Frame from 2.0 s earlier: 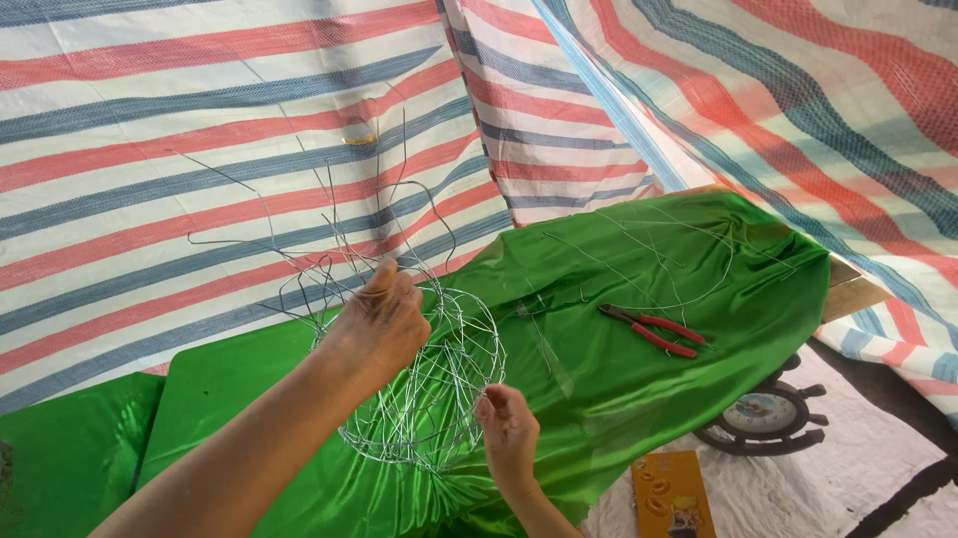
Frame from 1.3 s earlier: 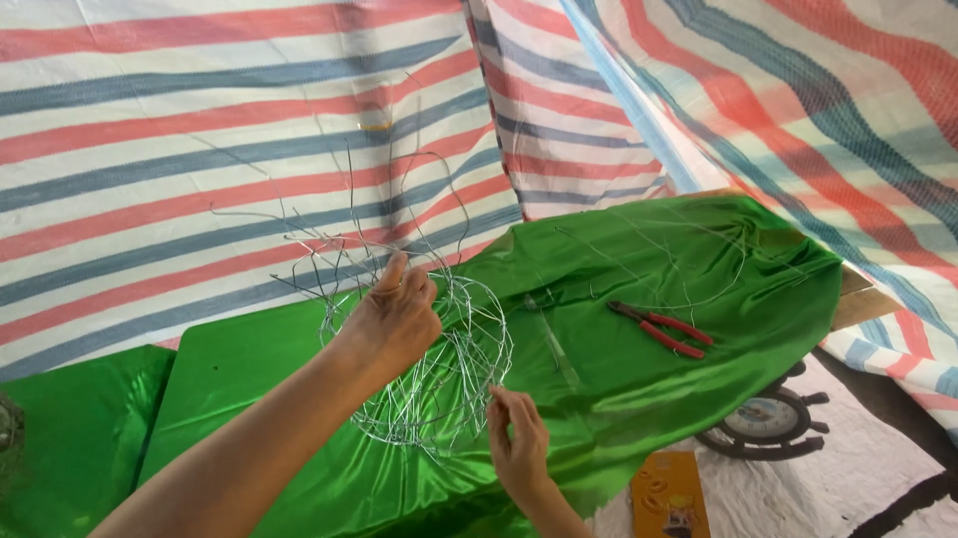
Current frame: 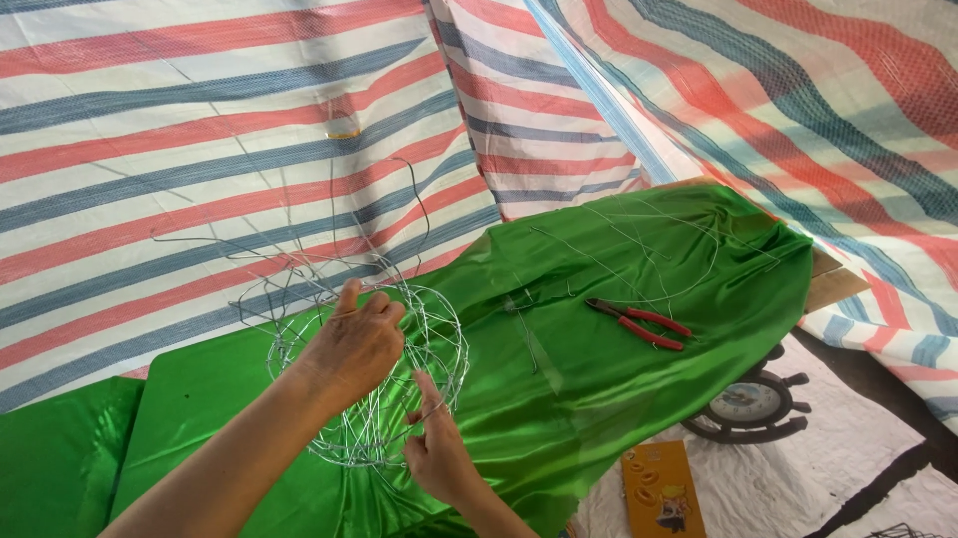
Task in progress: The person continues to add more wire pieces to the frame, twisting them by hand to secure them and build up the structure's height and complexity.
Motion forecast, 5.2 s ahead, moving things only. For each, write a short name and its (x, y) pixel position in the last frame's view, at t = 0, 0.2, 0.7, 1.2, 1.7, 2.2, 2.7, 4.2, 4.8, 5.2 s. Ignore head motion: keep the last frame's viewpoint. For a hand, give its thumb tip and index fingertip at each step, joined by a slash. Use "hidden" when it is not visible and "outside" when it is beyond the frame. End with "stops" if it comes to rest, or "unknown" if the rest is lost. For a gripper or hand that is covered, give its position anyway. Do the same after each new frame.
long bent wire piece: hidden hidden hidden hidden hidden hidden hidden (424, 326) (443, 349) (447, 289)
left hand: (377, 346)/(376, 358) (382, 351)/(377, 359) (373, 346)/(373, 357) (374, 341)/(372, 350) (370, 341)/(360, 361) (382, 338)/(368, 357) (370, 347)/(366, 361) (369, 336)/(366, 352) (373, 341)/(368, 347) (401, 352)/(410, 319)
right hand: (410, 439)/(417, 374) (401, 442)/(406, 366) (444, 437)/(442, 465) (442, 454)/(442, 463) (461, 436)/(450, 445) (455, 403)/(455, 394) (460, 425)/(449, 419) (511, 440)/(492, 456) (596, 476)/(592, 510) (533, 390)/(520, 417)

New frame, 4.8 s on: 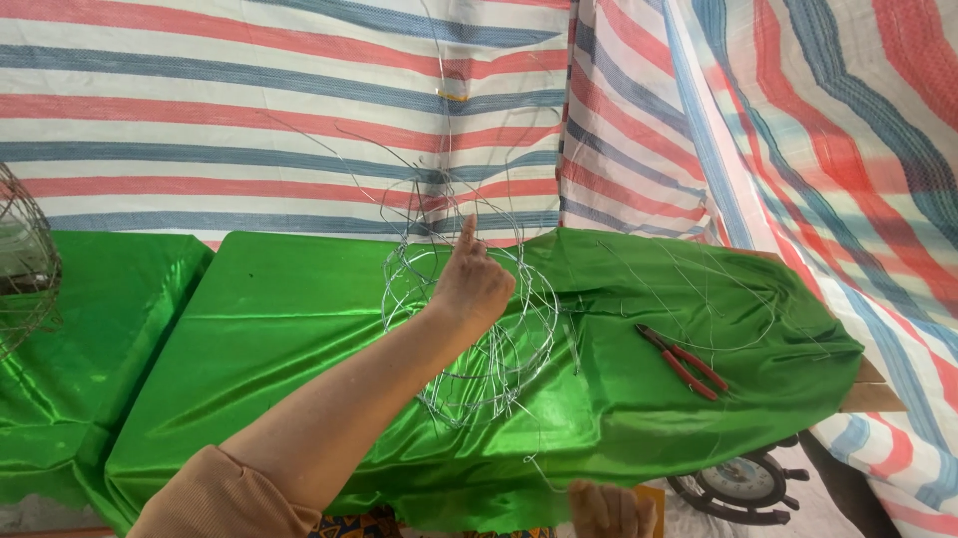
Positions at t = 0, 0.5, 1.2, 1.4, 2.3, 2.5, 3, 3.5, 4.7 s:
silver wire cage frame: (470, 299) (482, 305) (484, 311) (475, 307) (434, 300) (439, 305) (450, 309) stops
long bent wire piece: (522, 329) (579, 274) (576, 249) (567, 243) (525, 217) (487, 238) (480, 272) (490, 268) (447, 352)
left hand: (484, 297)/(479, 300) (520, 315)/(543, 288) (462, 426)/(452, 405) (472, 424)/(462, 400) (460, 422)/(451, 392) (469, 418)/(457, 420) (447, 420)/(444, 430) (438, 425)/(425, 412) (496, 411)/(484, 398)
right hand: (642, 499)/(625, 528) (631, 396)/(613, 416) (624, 350)/(606, 364) (614, 336)/(591, 347) (611, 280)/(579, 294) (590, 299)/(562, 315) (574, 330)/(552, 334) (612, 316)/(582, 333) (563, 355)/(540, 371)

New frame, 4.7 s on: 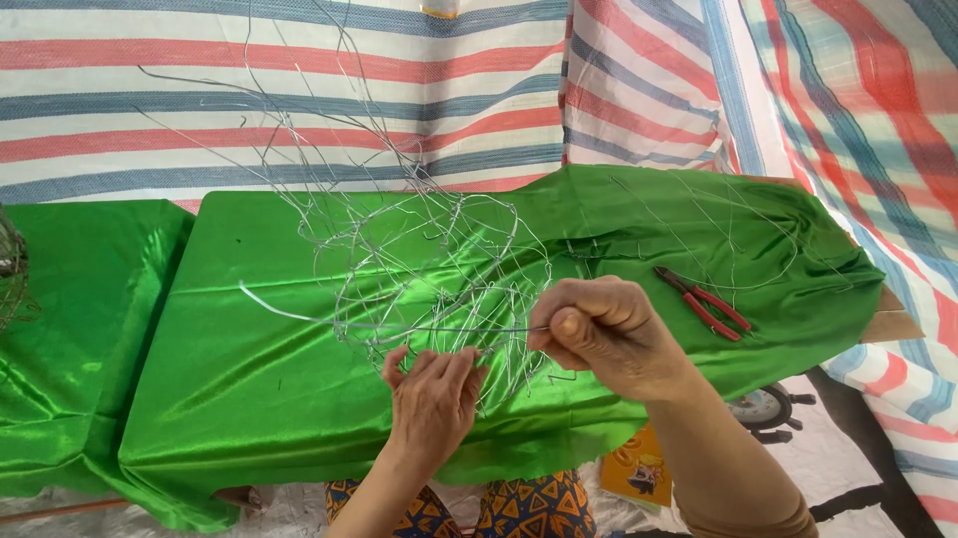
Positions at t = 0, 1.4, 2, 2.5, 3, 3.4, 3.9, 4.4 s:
silver wire cage frame: (427, 269) (416, 273) (426, 271) (437, 275) (440, 273) (447, 279) (457, 284) (463, 275)
long bent wire piece: (419, 329) (393, 330) (408, 359) (550, 411) (505, 491) (499, 520) (512, 523) (541, 503)
left hand: (488, 373)/(475, 359) (478, 364)/(476, 345) (484, 365)/(478, 374) (471, 368)/(474, 391) (489, 367)/(478, 400) (493, 376)/(479, 404) (484, 391)/(472, 412) (490, 377)/(488, 395)
right hand: (559, 325)/(533, 343) (491, 395)/(490, 401) (491, 394)/(484, 395) (536, 369)/(519, 348) (537, 414)/(507, 406) (525, 459)/(503, 441) (509, 453)/(501, 443) (528, 437)/(500, 428)

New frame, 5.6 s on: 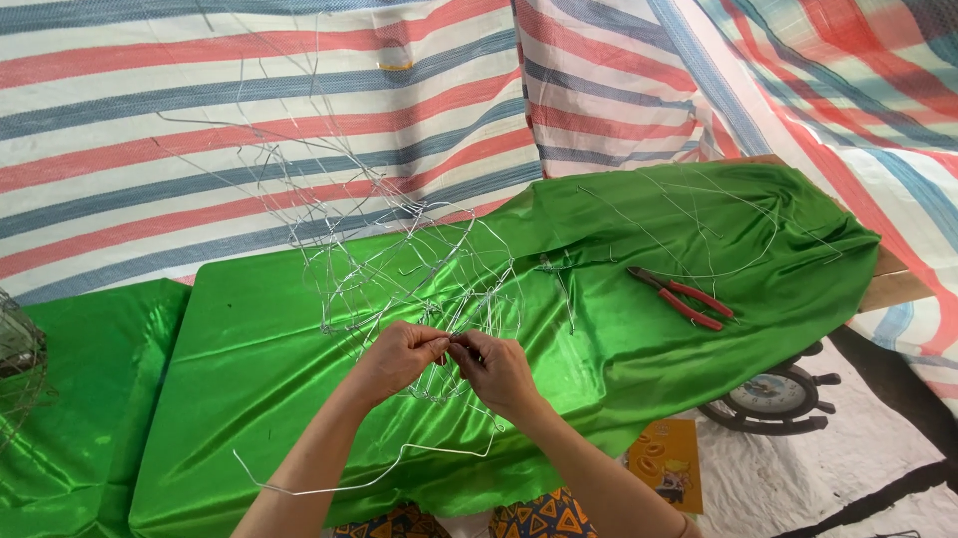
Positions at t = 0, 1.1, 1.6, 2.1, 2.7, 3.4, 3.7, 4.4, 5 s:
silver wire cage frame: (419, 278) (398, 288) (410, 287) (411, 286) (422, 290) stops
long bent wire piece: (407, 447) (431, 455) (448, 469) (448, 477) (459, 480) (469, 503) stops
left hand: (440, 345)/(456, 346) (440, 351)/(449, 357) (443, 356)/(450, 368) (449, 361)/(454, 373) (460, 355)/(451, 370) (465, 367)/(459, 383) (466, 368)/(458, 381) (462, 368)/(456, 380) (452, 383)/(452, 387)
right hand: (449, 348)/(448, 350) (442, 354)/(451, 369) (460, 362)/(474, 373) (473, 364)/(493, 341) (465, 378)/(501, 346) (478, 379)/(489, 354) (488, 386)/(506, 360) (465, 420)/(454, 418) (446, 412)/(446, 421)

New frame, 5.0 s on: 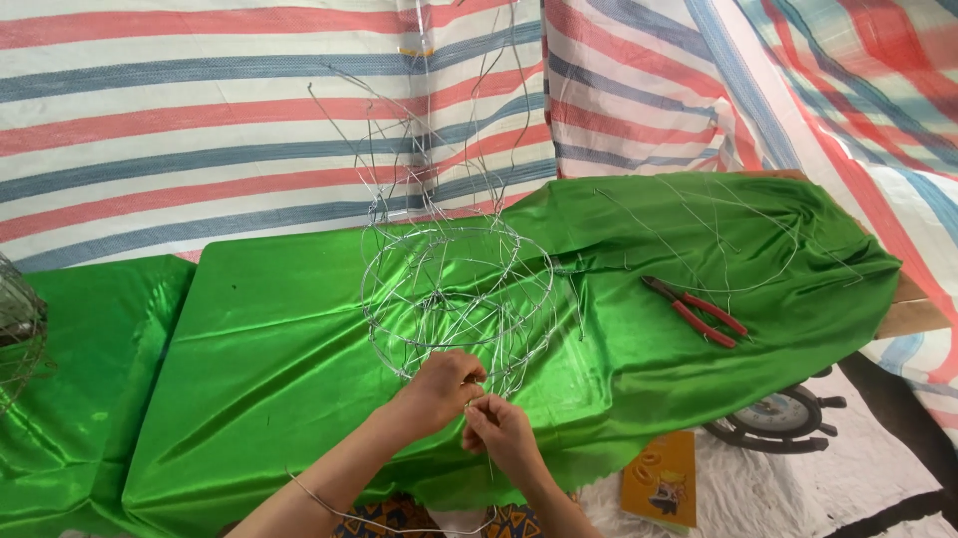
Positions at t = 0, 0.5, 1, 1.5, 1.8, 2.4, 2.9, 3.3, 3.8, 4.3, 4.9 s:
silver wire cage frame: (457, 287) (450, 283) (425, 289) (412, 285) (422, 267) (413, 244) (403, 243) (408, 240) (415, 247) (426, 248) (431, 252)
long bent wire piece: (488, 516) (480, 520) (469, 533) (449, 502) (403, 444) (395, 367) (382, 366) (434, 351) (463, 340) stops
left hand: (478, 387)/(477, 391) (478, 375)/(473, 379) (468, 373)/(467, 376) (450, 361)/(447, 362) (458, 325)/(457, 332) (457, 281)/(456, 283) (446, 271)/(448, 253) (440, 308)/(452, 282) (428, 331)/(433, 332) (436, 328)/(440, 352) (446, 349)/(450, 347)
right hand: (468, 415)/(467, 424) (487, 394)/(510, 365) (474, 379)/(485, 352) (464, 383)/(469, 357) (507, 380)/(515, 365) (453, 355)/(462, 337) (458, 342)/(454, 329) (460, 346)/(460, 334) (442, 344)/(449, 328) (448, 345)/(448, 323) (452, 349)/(448, 329)

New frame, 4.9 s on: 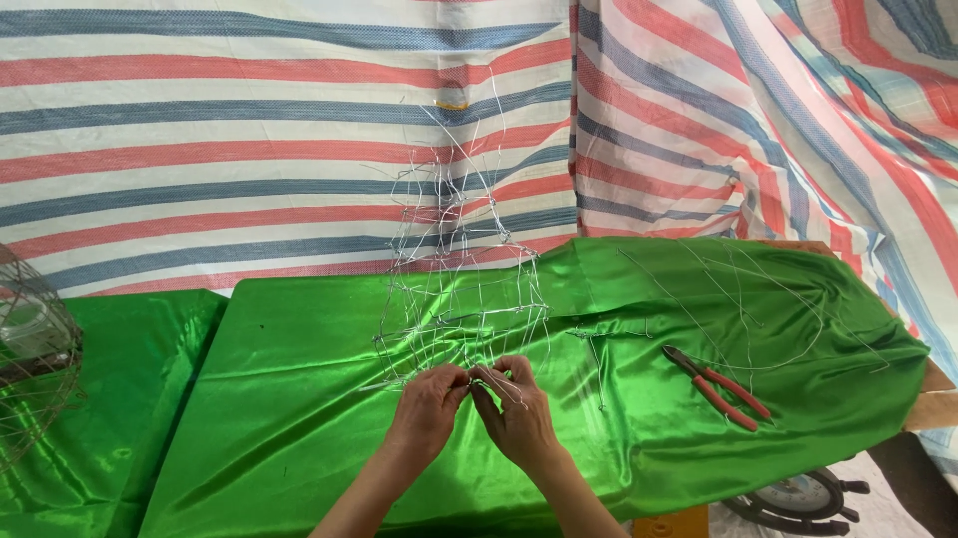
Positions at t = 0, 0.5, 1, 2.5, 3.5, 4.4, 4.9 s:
silver wire cage frame: (461, 291) (460, 292) (466, 299) (470, 296) (485, 309) (489, 310) (494, 312)
long bent wire piece: (486, 377) (481, 379) (484, 391) (494, 414) (453, 461) (453, 442) (456, 445)
left hand: (467, 388)/(471, 386) (471, 392)/(470, 391) (478, 401)/(480, 395) (494, 352)/(491, 348) (506, 370)/(486, 377) (506, 380)/(494, 374) (507, 386)/(494, 381)
right hand: (474, 389)/(472, 369) (491, 390)/(488, 376) (480, 404)/(482, 381) (528, 399)/(513, 377) (481, 462)/(482, 474) (489, 470)/(490, 478) (480, 467)/(483, 478)

